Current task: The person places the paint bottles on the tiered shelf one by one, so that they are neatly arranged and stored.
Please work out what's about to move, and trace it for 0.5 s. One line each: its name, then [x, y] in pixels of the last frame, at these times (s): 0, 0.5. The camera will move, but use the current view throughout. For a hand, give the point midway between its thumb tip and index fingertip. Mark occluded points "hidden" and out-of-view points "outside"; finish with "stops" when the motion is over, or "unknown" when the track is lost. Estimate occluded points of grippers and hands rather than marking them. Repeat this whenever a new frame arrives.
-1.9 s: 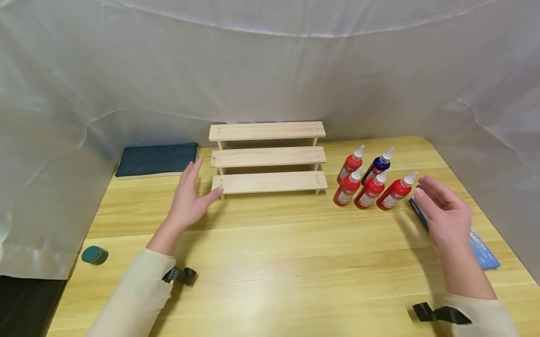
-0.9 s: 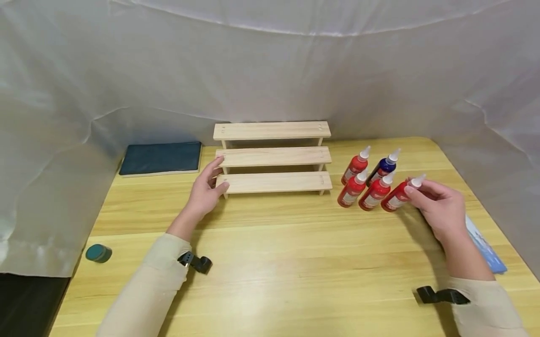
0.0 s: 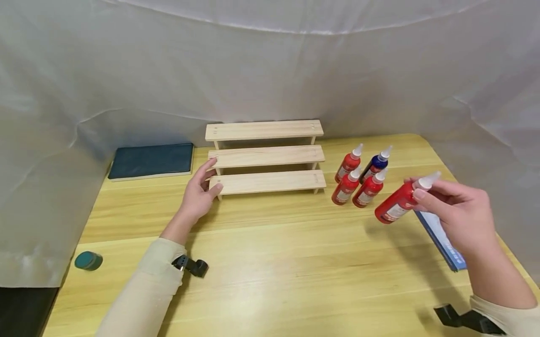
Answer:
red paint bottle: [402, 201] [380, 174]
right hand: [417, 187] [396, 154]

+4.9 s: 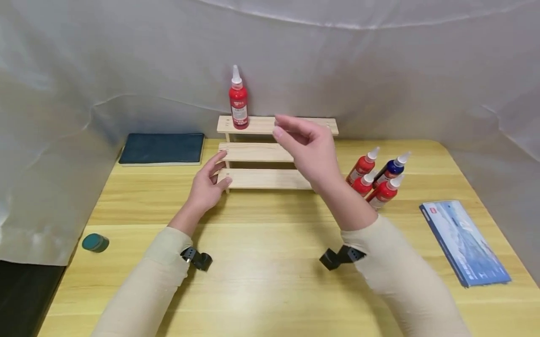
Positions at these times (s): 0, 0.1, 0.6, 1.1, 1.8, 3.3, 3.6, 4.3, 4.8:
red paint bottle: [384, 193] [384, 193] [384, 193] [384, 193] [384, 193] [390, 198] [402, 194] [401, 161] [365, 119]
right hand: [277, 125] [282, 135] [312, 176] [356, 197] [411, 190] [401, 185] [414, 182] [418, 143] [383, 100]

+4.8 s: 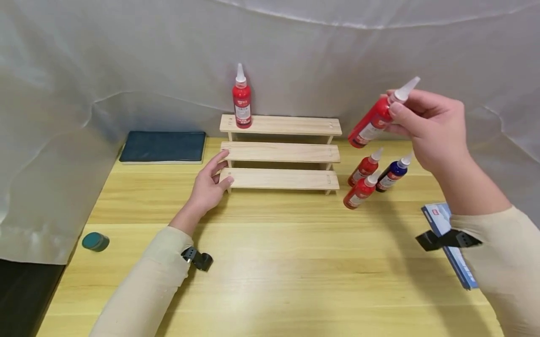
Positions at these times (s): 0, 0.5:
red paint bottle: [377, 119] [346, 100]
right hand: [390, 100] [355, 83]

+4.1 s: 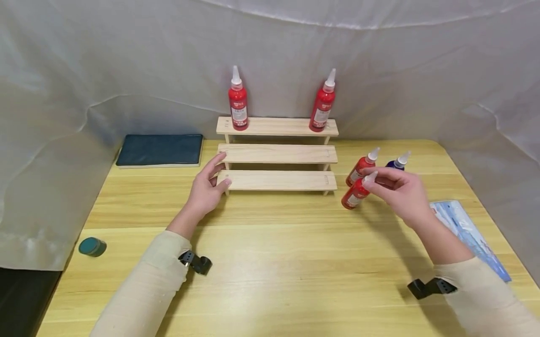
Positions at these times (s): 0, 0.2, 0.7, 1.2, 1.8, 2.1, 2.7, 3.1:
red paint bottle: [358, 191] [357, 191] [358, 191] [354, 194] [335, 176] [320, 164] [282, 138] [260, 133]
right hand: [367, 177] [367, 182] [367, 184] [366, 182] [348, 164] [333, 150] [292, 123] [268, 117]

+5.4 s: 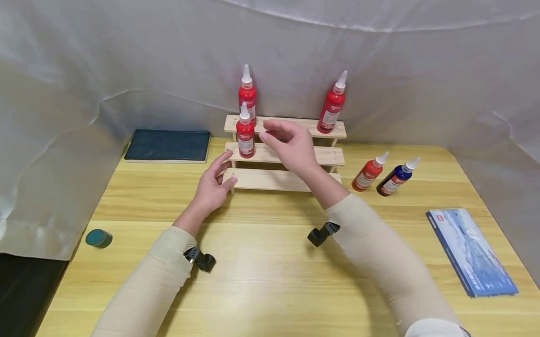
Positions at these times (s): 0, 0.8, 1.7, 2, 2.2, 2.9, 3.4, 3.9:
orange-red paint bottle: [370, 172] [370, 172] [370, 172] [368, 173] [368, 173] [365, 171] [365, 152] [340, 141]
right hand: [264, 129] [321, 166] [387, 158] [378, 158] [374, 161] [373, 158] [372, 139] [347, 126]

